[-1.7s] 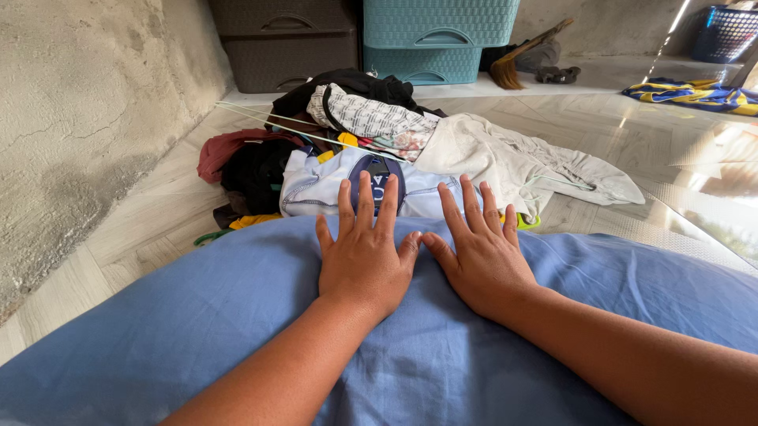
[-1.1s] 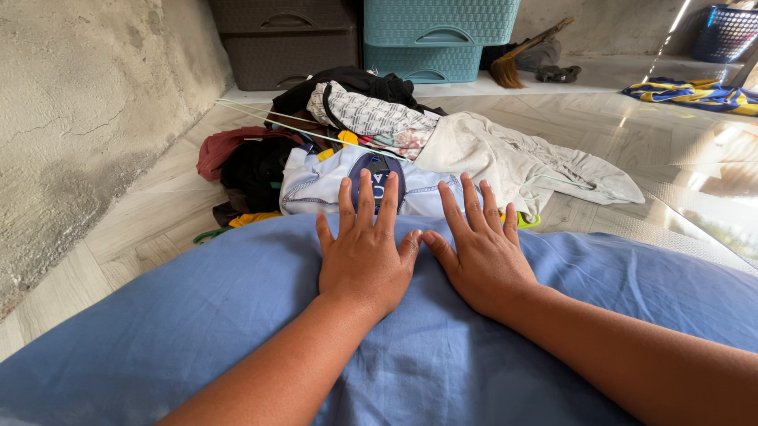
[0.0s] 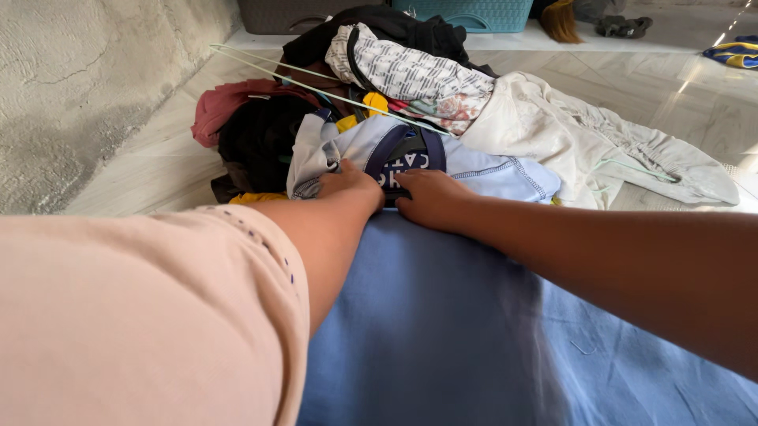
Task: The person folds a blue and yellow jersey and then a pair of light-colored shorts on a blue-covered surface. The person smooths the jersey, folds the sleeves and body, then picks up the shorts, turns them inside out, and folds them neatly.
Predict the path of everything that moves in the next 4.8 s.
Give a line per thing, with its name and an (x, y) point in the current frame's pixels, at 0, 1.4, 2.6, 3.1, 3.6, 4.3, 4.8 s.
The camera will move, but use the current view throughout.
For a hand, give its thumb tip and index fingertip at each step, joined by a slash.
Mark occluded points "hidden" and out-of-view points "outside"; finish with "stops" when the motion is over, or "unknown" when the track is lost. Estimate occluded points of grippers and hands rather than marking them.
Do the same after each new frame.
blue and yellow jersey: (420, 166) (397, 249) (460, 221) (431, 212) (414, 211) (421, 205) (409, 267)
black plastic hanger: (397, 193) hidden outside (736, 325) (657, 221) hidden hidden
left hand: (377, 178)/(332, 174) (357, 200)/(369, 204) (434, 221)/(456, 197) (421, 199)/(407, 190) (408, 206)/(372, 192) (407, 103)/(427, 103) (418, 278)/(369, 229)
right hand: (399, 203)/(396, 177) (355, 220)/(368, 238) (579, 282)/(557, 256) (679, 252)/(636, 278) (668, 187)/(647, 194) (449, 243)/(448, 205) (449, 226)/(455, 215)

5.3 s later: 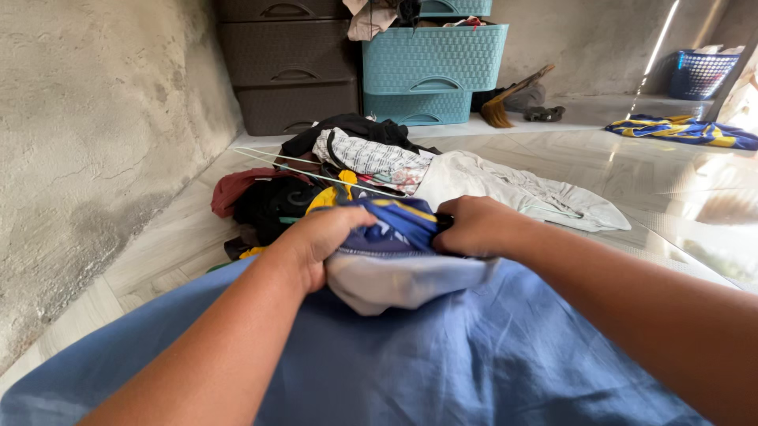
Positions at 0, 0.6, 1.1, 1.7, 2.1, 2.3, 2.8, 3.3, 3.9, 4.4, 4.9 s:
blue and yellow jersey: (397, 254) (427, 195) (402, 207) (407, 198) (428, 236) (410, 215) (436, 216) (423, 244) (460, 213) (457, 230) (437, 223)
left hand: (371, 215)/(384, 225) (367, 164)/(401, 166) (350, 126)/(381, 150) (354, 229)/(336, 217) (370, 220)/(358, 204) (374, 217)/(369, 195) (506, 344)/(526, 345) (362, 226)/(355, 207) (447, 228)/(448, 228) (429, 214)/(442, 201) (397, 177)/(403, 186)
right hand: (433, 242)/(437, 230) (466, 204)/(438, 205) (490, 218)/(481, 223) (494, 230)/(471, 216) (411, 198)/(416, 164) (409, 259)/(391, 245) (489, 167)/(465, 187) (470, 244)/(453, 226) (487, 155)/(473, 152) (493, 214)/(473, 206) (493, 191)/(457, 194)

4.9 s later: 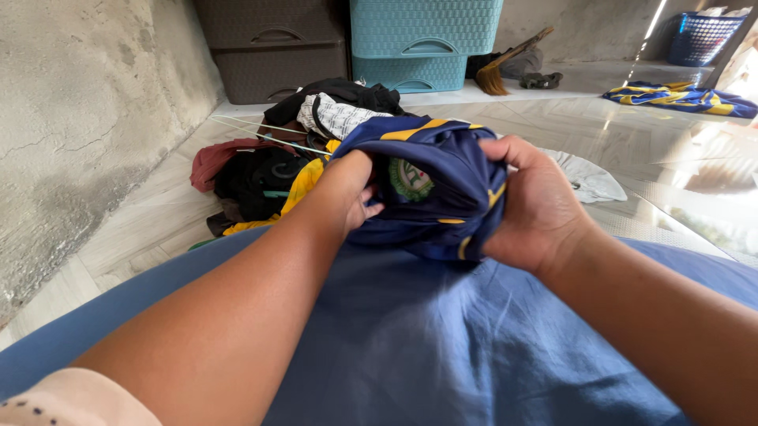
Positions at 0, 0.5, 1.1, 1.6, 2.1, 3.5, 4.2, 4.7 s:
blue and yellow jersey: (426, 189) (361, 221) (381, 198) (379, 211) (421, 219) (364, 151) (397, 191) (417, 220)
left hand: (385, 141)/(391, 151) (218, 151)/(214, 156) (309, 135)/(315, 128) (426, 238)/(395, 238) (449, 173)/(462, 186) (308, 42)/(332, 72) (383, 70)/(388, 123) (332, 162)/(322, 155)
right hand: (485, 153)/(447, 157) (441, 240)/(426, 240) (492, 183)/(499, 176) (484, 218)/(482, 230) (437, 182)/(432, 179) (438, 144)/(418, 148) (438, 139)/(440, 138) (547, 164)/(543, 168)

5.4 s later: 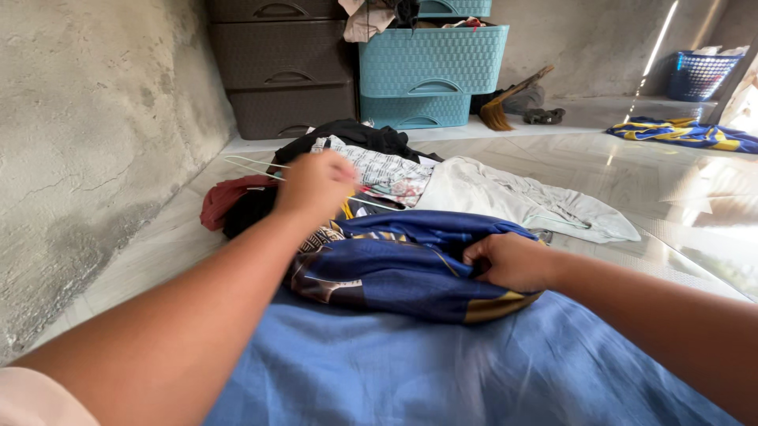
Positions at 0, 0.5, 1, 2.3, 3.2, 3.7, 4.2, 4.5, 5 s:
blue and yellow jersey: (409, 270) (412, 277) (421, 276) (387, 247) (349, 285) (398, 158) (451, 299) (459, 290) (453, 295)
left hand: (354, 185)/(351, 178) (371, 163)/(370, 174) (249, 269)/(258, 261) (156, 264)/(193, 250) (293, 250)/(306, 249) (247, 107)/(260, 102) (228, 259)/(224, 287) (146, 209)/(170, 220) (181, 265)/(155, 257)
right hand: (473, 283)/(465, 271) (442, 270)/(432, 259) (528, 212)/(583, 244) (603, 257)/(578, 245) (503, 261)/(499, 253) (659, 76)/(675, 69) (656, 296)/(681, 307) (691, 270)/(695, 244) (730, 294)/(687, 262)

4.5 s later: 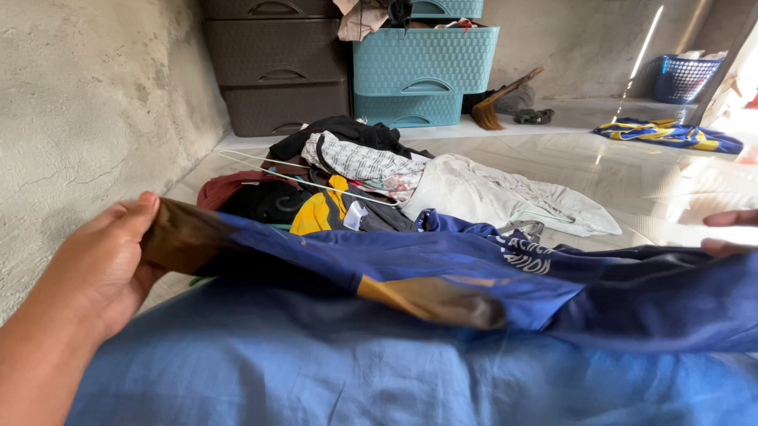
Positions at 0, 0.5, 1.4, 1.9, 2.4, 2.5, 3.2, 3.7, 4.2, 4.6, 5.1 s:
blue and yellow jersey: (456, 282) (450, 286) (416, 277) (395, 274) (459, 291) (459, 291) (451, 327) (440, 287) (416, 316) (423, 322) (466, 327)
left hand: (145, 198)/(169, 211) (180, 255)/(154, 247) (660, 240)/(641, 245) (569, 246)/(540, 198) (227, 276)/(271, 251) (165, 300)/(219, 264) (64, 251)/(125, 225) (172, 246)/(188, 243) (114, 301)/(120, 283) (161, 292)/(140, 249) (532, 251)/(531, 258)
right hand: (683, 260)/(689, 235) (720, 283)/(679, 253) (757, 226)/(727, 234) outside (744, 308)/(710, 280) (709, 296)/(680, 273) (673, 249)/(650, 247) (694, 238)/(665, 248) (685, 257)/(670, 270) (637, 233)/(627, 240) (687, 221)/(671, 219)

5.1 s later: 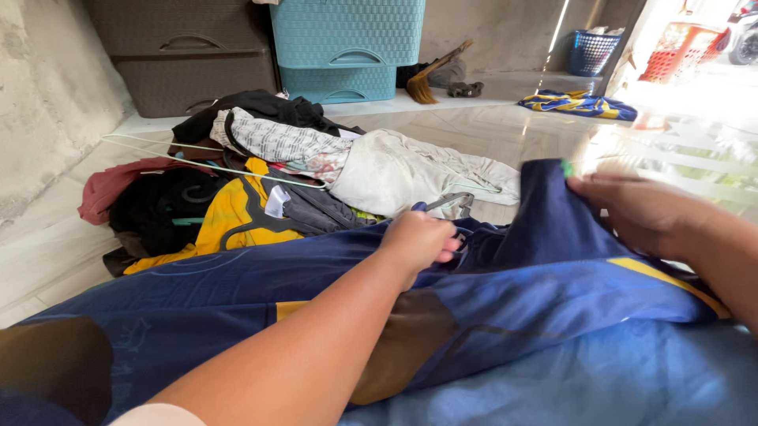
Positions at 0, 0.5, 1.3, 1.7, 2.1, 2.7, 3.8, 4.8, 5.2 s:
blue and yellow jersey: (403, 308) (403, 305) (404, 310) (405, 309) (365, 294) (377, 290) (339, 325) (314, 334) (349, 323)
left hand: (457, 228)/(457, 235) (448, 233)/(432, 236) (451, 247)/(438, 255) (440, 240)/(426, 247) (465, 284)/(481, 268) (457, 277)/(467, 269) (214, 266)/(233, 259) (40, 302)/(50, 289) (358, 232)/(367, 219)
right hand: (584, 189)/(572, 188) (625, 252)/(596, 242) (499, 229)/(529, 240) (521, 218)/(508, 209) (596, 215)/(585, 214) (582, 238)/(563, 228) (430, 225)/(401, 221) (567, 225)/(541, 224) (612, 224)/(578, 212)

